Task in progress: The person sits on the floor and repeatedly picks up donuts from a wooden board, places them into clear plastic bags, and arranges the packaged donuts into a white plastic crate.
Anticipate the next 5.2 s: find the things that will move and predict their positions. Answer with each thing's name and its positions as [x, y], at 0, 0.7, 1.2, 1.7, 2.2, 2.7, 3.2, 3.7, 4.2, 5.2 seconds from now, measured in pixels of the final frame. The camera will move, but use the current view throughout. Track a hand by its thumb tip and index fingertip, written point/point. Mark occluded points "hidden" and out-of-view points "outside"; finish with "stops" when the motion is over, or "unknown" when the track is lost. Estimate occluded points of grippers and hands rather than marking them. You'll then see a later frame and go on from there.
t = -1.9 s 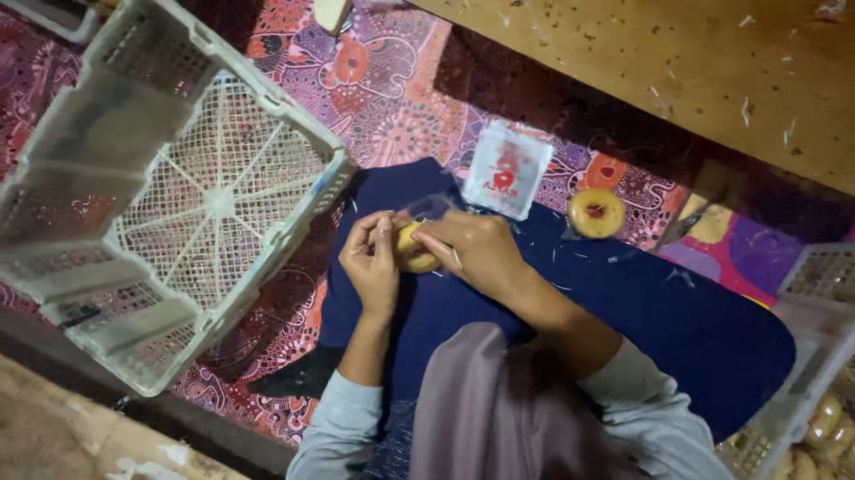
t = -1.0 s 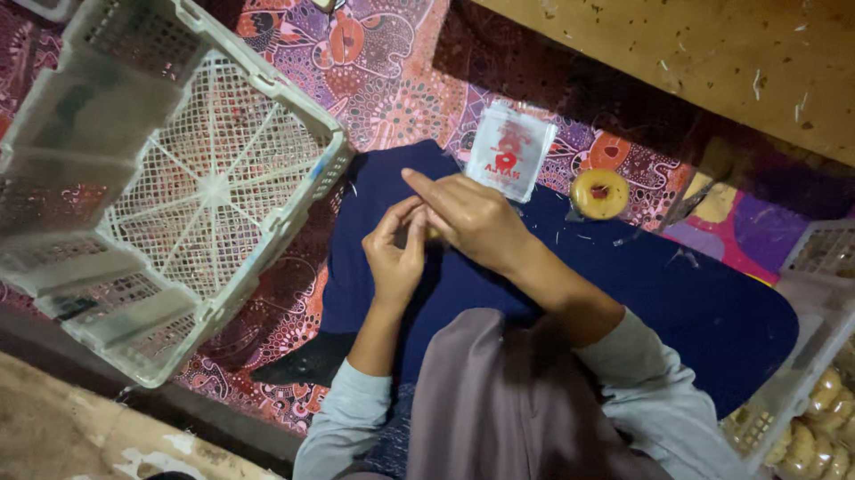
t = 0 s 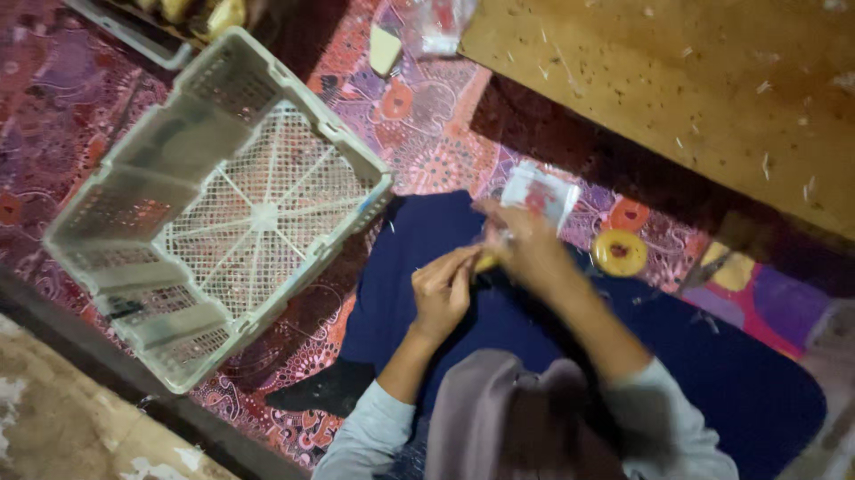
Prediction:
wrapped yellow donut: [488, 257] [493, 250] [570, 255] [642, 244] stops
clear plastic bag with red logo: hidden hidden hidden hidden [702, 165] [668, 193] [641, 210] [656, 199] [760, 227] outside
left hand: [460, 254]/[467, 245] [439, 251]/[442, 254] [533, 243]/[526, 244] [561, 212]/[567, 191] [678, 146]/[685, 136] [652, 142]/[649, 144] [606, 195]/[625, 180] [623, 188]/[616, 180] [758, 208]/[757, 199] outside
right hand: [500, 222]/[498, 199] [512, 240]/[503, 239] [576, 244]/[586, 233] [600, 196]/[627, 185] [729, 158]/[761, 136] [727, 221]/[725, 217] [655, 215]/[678, 208] [700, 213]/[696, 209] [795, 225]/[796, 217] outside

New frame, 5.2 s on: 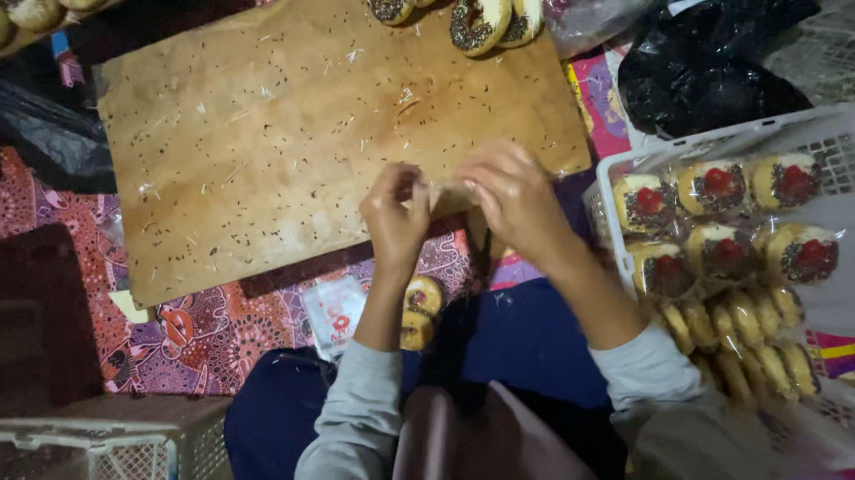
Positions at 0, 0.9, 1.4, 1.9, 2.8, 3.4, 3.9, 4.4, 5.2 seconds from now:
wrapped yellow donut: [413, 329] [413, 329] [413, 329] [413, 329] [413, 329] [413, 329] [413, 329] [413, 329] [434, 329]
chocolate sprinkle donut with white icing: [481, 21] [481, 21] [406, 101] [347, 164] outside outside [314, 459] [344, 453] [440, 344]
clear plastic bag with red logo: [448, 195] [432, 125] [335, 143] [354, 162] [338, 450] [326, 445] [331, 438] [359, 437] [443, 342]
left hand: [418, 185]/[421, 180] [438, 154]/[415, 137] [285, 127]/[296, 117] [299, 178]/[310, 136] [291, 479]/[300, 469] outside outside outside [401, 377]/[394, 378]
right hand: [466, 206]/[457, 190] [442, 157]/[436, 130] [402, 56]/outside [369, 200]/[363, 136] outside [342, 473]/[326, 430] [326, 430]/[338, 430] [391, 377]/[402, 378] [439, 345]/[444, 321]

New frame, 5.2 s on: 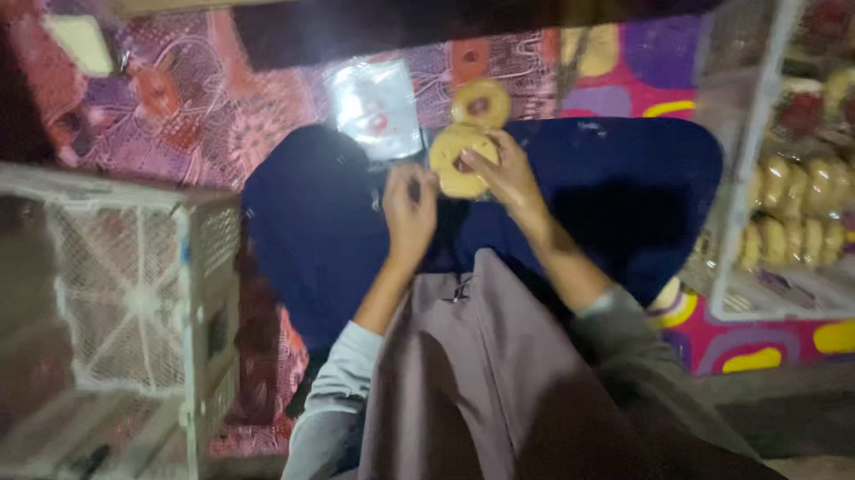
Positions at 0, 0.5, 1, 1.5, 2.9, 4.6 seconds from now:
wrapped yellow donut: [481, 104] [481, 104] [481, 104] [493, 84] [790, 184] hidden
wrapped yellow donut: [464, 141] [545, 156] [738, 192] [700, 179] hidden hidden
chocolate sprinkle donut with white icing: [461, 164] [534, 165] [737, 194] [707, 200] [707, 200] hidden
clear plastic bag with red logo: [461, 164] [534, 165] [737, 194] [707, 200] [707, 200] hidden
left hand: [429, 178]/[419, 178] [557, 186]/[553, 143] [565, 139]/[605, 89] [481, 114]/[503, 42] [757, 217]/[774, 166] [351, 114]/[351, 113]
right hand: [467, 160]/[476, 136] [582, 171]/[581, 136] [794, 199]/[779, 191] [819, 185]/[812, 185] [822, 209]/[834, 205] [749, 191]/[778, 178]

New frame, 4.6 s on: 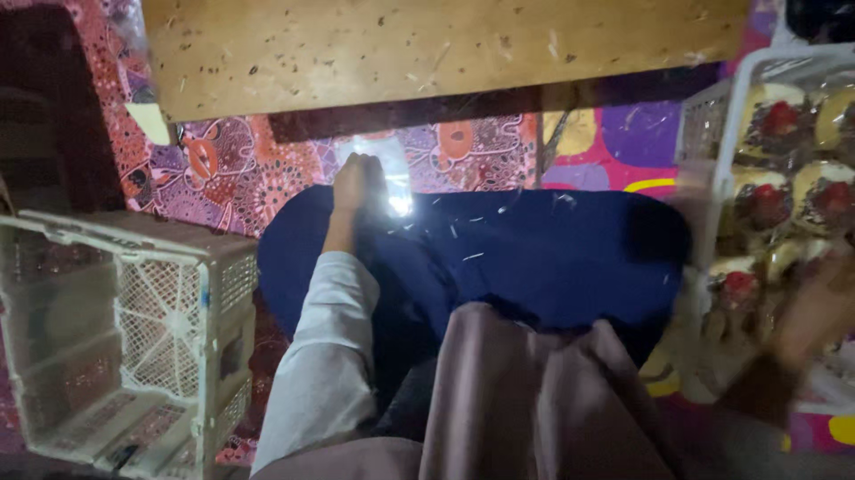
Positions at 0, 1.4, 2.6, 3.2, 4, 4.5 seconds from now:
chocolate sprinkle donut with white icing: hidden outside [363, 193] [292, 347] [300, 328] [324, 327]
clear plastic bag with red logo: hidden [482, 7] [341, 207] [283, 349] [293, 334] [321, 322]
left hand: [365, 161]/[365, 159] outside [430, 231]/[395, 189] [309, 297]/[313, 286] [315, 307]/[314, 294] [281, 325]/[291, 301]
right hand: [754, 241]/[787, 228] [538, 3]/outside [400, 188]/[389, 125] [313, 317]/[284, 311] [336, 260]/[312, 247] [365, 285]/[352, 268]

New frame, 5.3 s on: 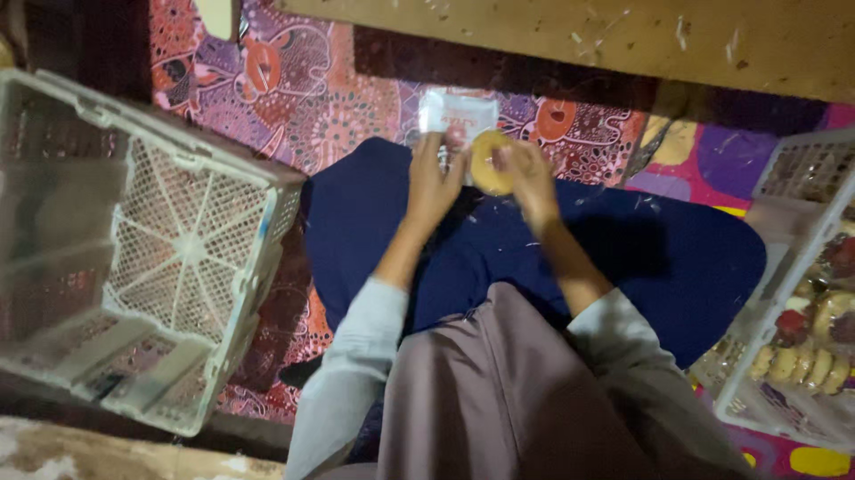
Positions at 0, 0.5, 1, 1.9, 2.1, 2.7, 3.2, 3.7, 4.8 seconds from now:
chocolate sprinkle donut with white icing: [494, 163] [536, 168] stops
chocolate sprinkle donut with white icing: outside outside outside outside outside [702, 1] [447, 159] [355, 296] [373, 267]
clear plastic bag with red logo: [494, 163] [536, 170] stops
clear plastic bag with red logo: hidden hidden [462, 146] [661, 33] outside outside [445, 157] [357, 272] [374, 263]
left hand: [453, 155]/[444, 147] [447, 130]/[448, 122] [453, 131]/[452, 133] [613, 7]/outside outside outside [467, 202]/[462, 173] [327, 258]/[335, 247] [318, 254]/[340, 239]
right hand: [504, 158]/[510, 146] [491, 123]/[500, 104] [477, 125]/[475, 115] [654, 63]/[661, 38] outside [652, 76]/[719, 3] [472, 169]/[461, 124] [356, 281]/[354, 270] [384, 237]/[374, 228]

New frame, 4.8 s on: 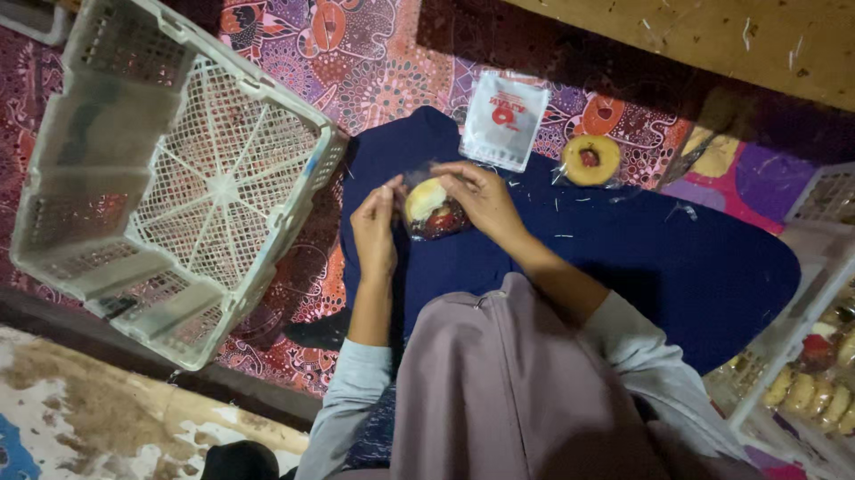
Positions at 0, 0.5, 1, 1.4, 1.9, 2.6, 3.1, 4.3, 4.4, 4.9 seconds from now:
chocolate sprinkle donut with white icing: [434, 207] [430, 171] [596, 152] [611, 147] [611, 147] [611, 147] [611, 147] [611, 147] [611, 147] hidden
clear plastic bag with red logo: [434, 204] [431, 166] [596, 152] [611, 147] [611, 147] [611, 147] [611, 147] [611, 147] [611, 147] hidden
clear plastic bag with red logo: hidden hidden hidden [507, 139] [501, 120] [524, 121] [523, 135] outside outside outside
left hand: [380, 188]/[400, 182] [392, 205]/[396, 216] [509, 102]/[502, 80] [499, 99]/[495, 91] [488, 129]/[467, 118] [468, 97]/[453, 87] [513, 126]/[516, 112] outside outside outside
right hand: [448, 181]/[438, 173] [469, 171]/[477, 182] [614, 131]/[607, 134] [576, 119]/[579, 104] [522, 121]/[525, 105] [540, 133]/[555, 121] [637, 126]/[654, 114] outside outside outside

